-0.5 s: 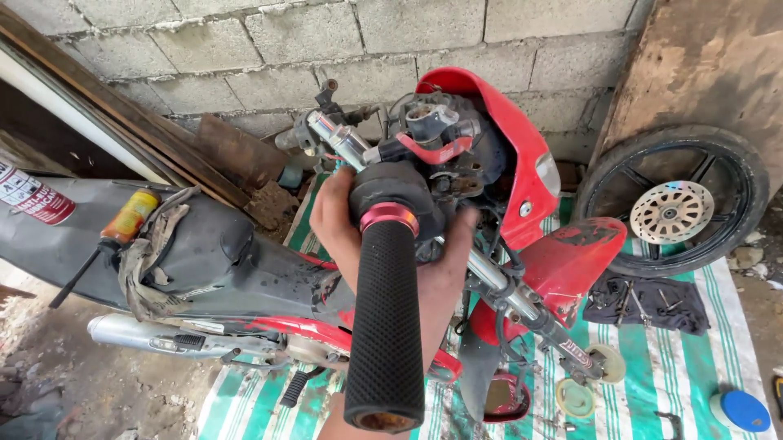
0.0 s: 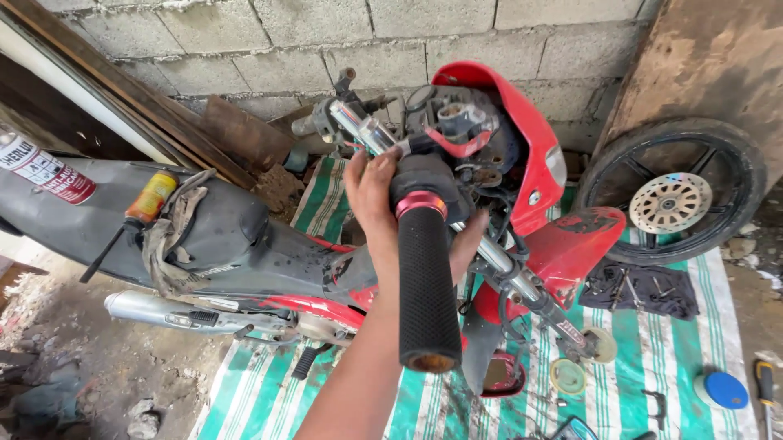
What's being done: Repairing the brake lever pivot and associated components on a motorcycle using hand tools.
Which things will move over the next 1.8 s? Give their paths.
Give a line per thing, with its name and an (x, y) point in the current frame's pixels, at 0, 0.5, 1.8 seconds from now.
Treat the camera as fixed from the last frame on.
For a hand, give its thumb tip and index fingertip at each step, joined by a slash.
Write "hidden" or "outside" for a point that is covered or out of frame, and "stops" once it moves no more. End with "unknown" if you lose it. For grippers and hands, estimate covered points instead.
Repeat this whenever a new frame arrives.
left hand: (484, 212)/(389, 162) outside outside

